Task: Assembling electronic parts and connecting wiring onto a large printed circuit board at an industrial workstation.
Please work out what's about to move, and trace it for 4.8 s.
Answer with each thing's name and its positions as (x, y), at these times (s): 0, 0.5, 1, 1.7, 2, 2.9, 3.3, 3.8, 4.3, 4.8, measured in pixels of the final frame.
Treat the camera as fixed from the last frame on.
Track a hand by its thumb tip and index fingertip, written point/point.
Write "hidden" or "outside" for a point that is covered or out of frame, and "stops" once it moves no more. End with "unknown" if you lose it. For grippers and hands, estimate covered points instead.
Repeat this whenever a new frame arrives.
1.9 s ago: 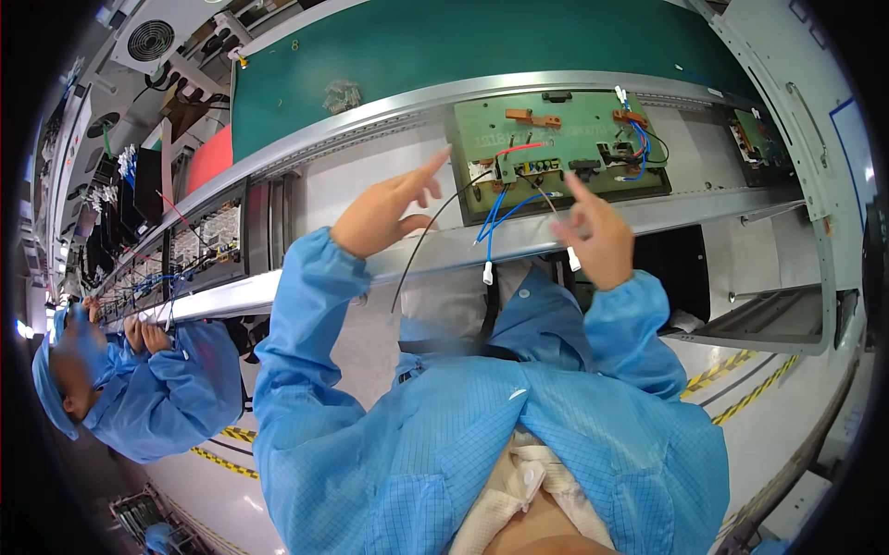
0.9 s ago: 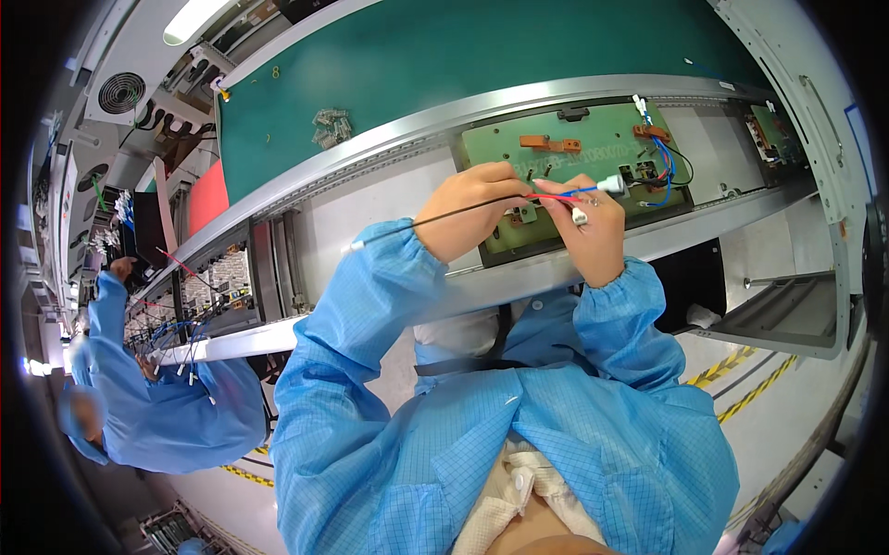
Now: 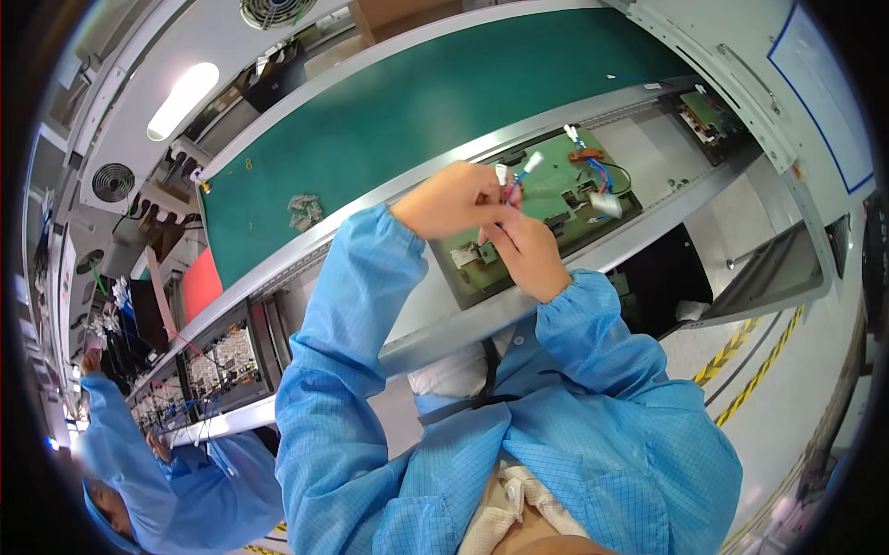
bundle of red, blue and black wires: (510, 191) (524, 172) (494, 146) (481, 142) (484, 144) (524, 210) (529, 212) (535, 200) (538, 196) (542, 201)
left hand: (509, 225)/(500, 206) (531, 182)/(518, 171) (502, 163)/(480, 144) (468, 154)/(453, 147) (489, 150)/(472, 146) (512, 171)/(493, 170) (527, 183)/(511, 180) (534, 188)/(530, 179) (534, 179)/(534, 169) (537, 252)/(535, 236)
right hand: (492, 225)/(487, 230) (520, 211)/(528, 219) (484, 185)/(486, 184) (459, 194)/(457, 183) (483, 211)/(483, 201) (520, 196)/(530, 188) (549, 176)/(537, 165) (561, 182)/(538, 165) (549, 121)/(545, 110) (543, 145)/(540, 141)

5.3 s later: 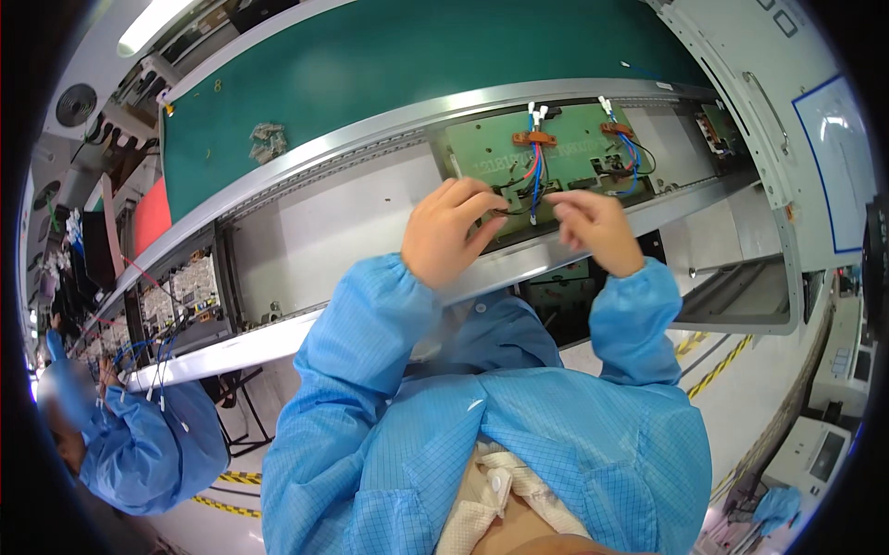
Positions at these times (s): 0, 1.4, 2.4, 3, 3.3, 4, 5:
black tray with wired circuit boards: (181, 298) (181, 298) (208, 329) (253, 308) (304, 286) (403, 239) (403, 239)
left hand: (495, 223)/(496, 213) (610, 242)/(612, 227) (378, 390)/(367, 368) (304, 473)/(299, 466) (238, 430)/(218, 420) (273, 421)/(265, 411) (598, 306)/(550, 249)
right hand: (562, 205)/(551, 202) (556, 190)/(553, 185) (271, 308)/(288, 319) (342, 280)/(359, 292) (417, 255)/(437, 274) (562, 288)/(550, 278) (520, 310)/(512, 311)

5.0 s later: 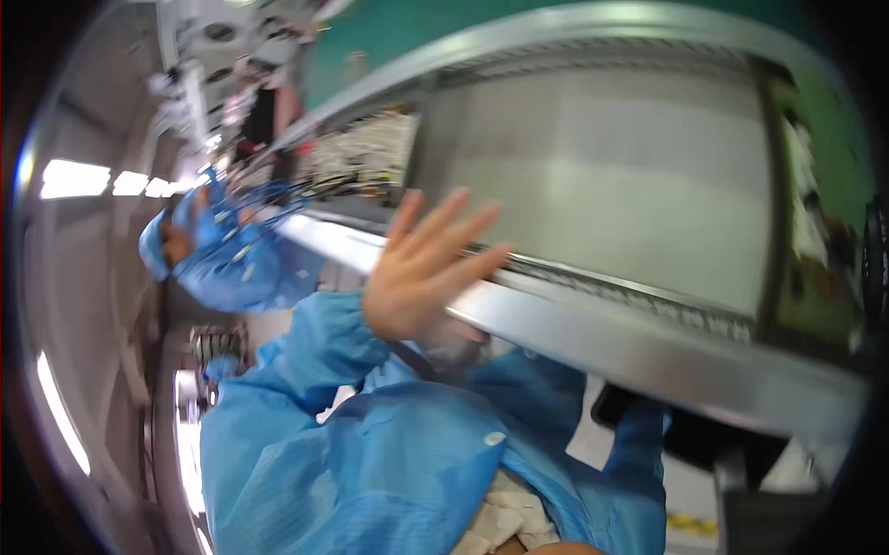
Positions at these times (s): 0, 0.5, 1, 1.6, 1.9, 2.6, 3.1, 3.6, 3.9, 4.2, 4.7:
green cover plate with orange clamps: hidden hidden hidden (635, 388) (555, 357) (487, 327) (423, 372) (189, 130) outside (400, 44) (420, 103)
left hand: (486, 349)/(495, 243) (501, 382)/(529, 285) (558, 386)/(594, 295) (567, 433)/(606, 371) (497, 384)/(520, 329) (430, 327)/(443, 298) (375, 349)/(390, 333) (200, 154)/(193, 133) (289, 37)/(295, 23) (340, 58)/(365, 60) (355, 94)/(363, 122)
right hand: (609, 343)/(602, 338) (654, 363)/(646, 359) (714, 390)/(708, 384) (621, 430)/(624, 400) (513, 381)/(525, 368) (576, 363)/(590, 341) (509, 401)/(529, 385) unknown

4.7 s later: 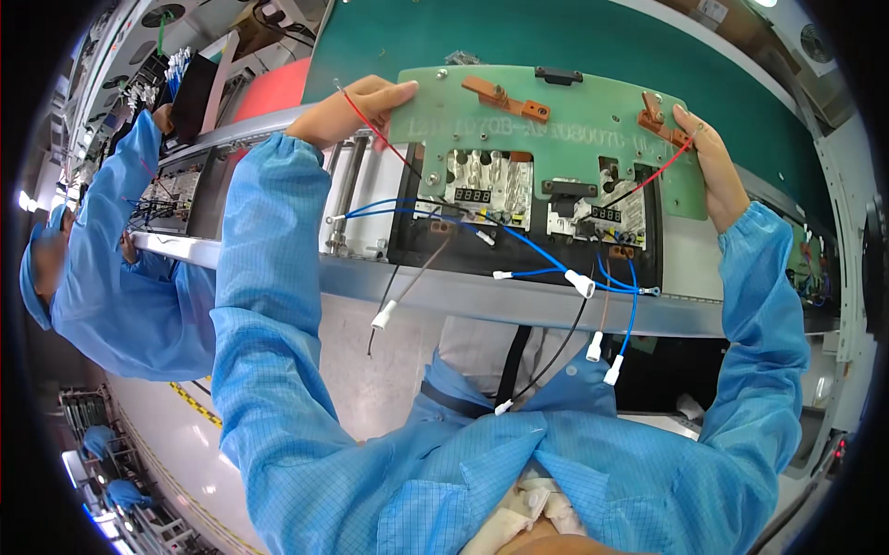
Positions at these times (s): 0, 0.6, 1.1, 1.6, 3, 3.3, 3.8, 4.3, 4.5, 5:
green cover plate with orange clamps: (549, 136) (544, 152) (552, 151) (559, 155) (569, 170) (563, 165) (567, 157) stops
pair of blue wires: (382, 207) (382, 207) (382, 207) (391, 217) (442, 222) stops
left hand: (416, 86)/(395, 132) (411, 94)/(415, 124) (390, 86)/(410, 112) (353, 229)/(358, 211) (456, 192)/(464, 167) (455, 180)/(470, 156) (456, 160)/(473, 124) (444, 156)/(465, 119) (440, 167)/(463, 130) (432, 166)/(458, 130)
right hand: (677, 106)/(658, 112) (676, 131)/(658, 136) (690, 141)/(667, 144) (695, 147)/(670, 151) (692, 149)/(670, 153) (690, 147)/(671, 152) (686, 143)/(668, 148) (671, 131)/(651, 140) stops

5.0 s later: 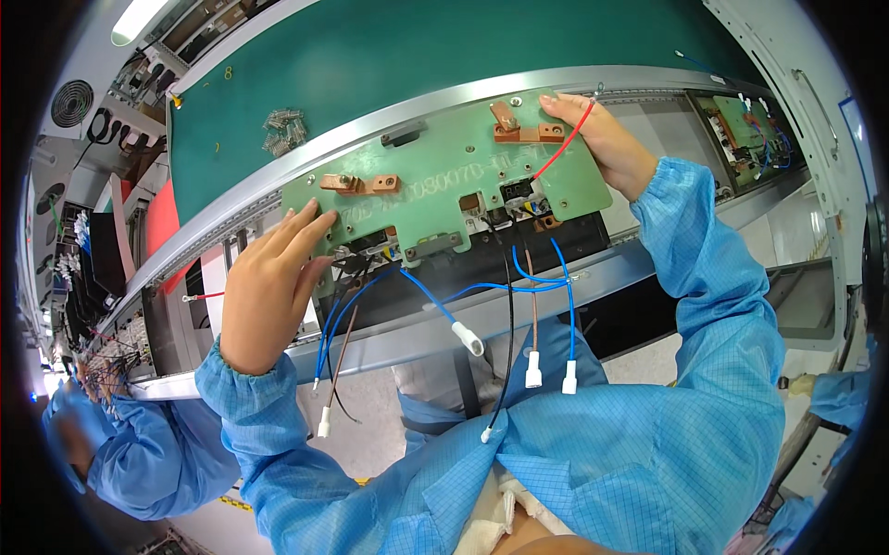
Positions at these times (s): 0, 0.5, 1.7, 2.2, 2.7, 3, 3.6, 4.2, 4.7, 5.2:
green cover plate with orange clamps: (442, 180) (468, 165) hidden (459, 143) (488, 183) (474, 185) (468, 196) stops
red wire with ring terminal: (568, 140) (568, 140) (594, 186) (521, 255) (555, 255) stops
left hand: (321, 261)/(326, 216) (328, 244)/(339, 195) (576, 200)/(561, 186) (506, 266)/(501, 253) (415, 223)/(443, 171) (330, 244)/(349, 146) (347, 284)/(362, 145) (361, 283)/(381, 149) (358, 284)/(371, 157) (367, 277)/(386, 150)
right hand: (542, 98)/(527, 113) (561, 94)/(549, 108) (549, 106)/(527, 121) (548, 99)/(531, 110) (568, 108)/(552, 117) (584, 106)/(566, 116) (590, 107)/(570, 118) (593, 117)/(574, 113) (575, 122)/(561, 107) (586, 128)/(556, 106)

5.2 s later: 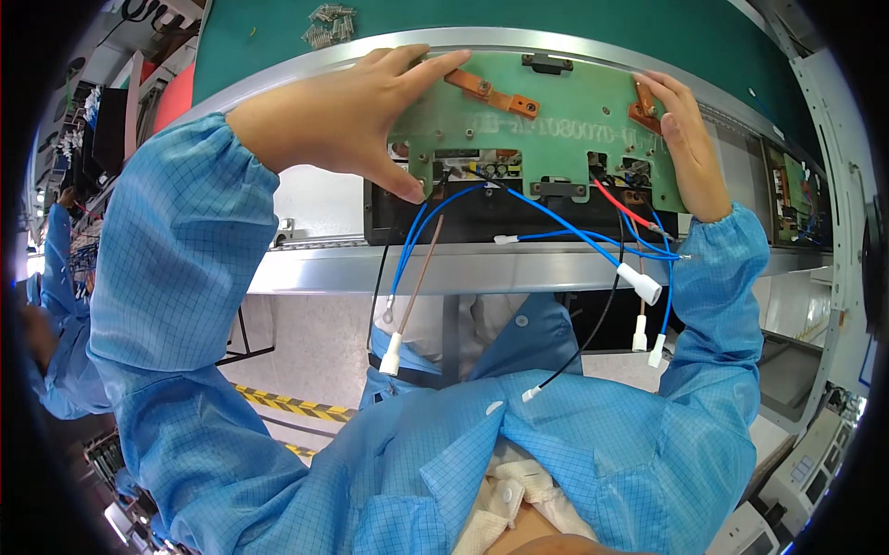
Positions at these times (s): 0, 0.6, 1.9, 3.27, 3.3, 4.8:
black tray with wired circuit boards: (525, 211) (525, 211) (525, 211) (525, 211) (525, 211) (528, 191)
left hand: (399, 179)/(465, 51) (398, 185)/(435, 47) (375, 205)/(416, 64) (395, 219)/(429, 78) (393, 219)/(426, 79) (209, 399)/(241, 374)
right hand: (674, 109)/(644, 77) (651, 111)/(637, 75) (631, 112)/(620, 70) (584, 73)/(559, 46) (543, 56)/(521, 29) (673, 157)/(659, 138)

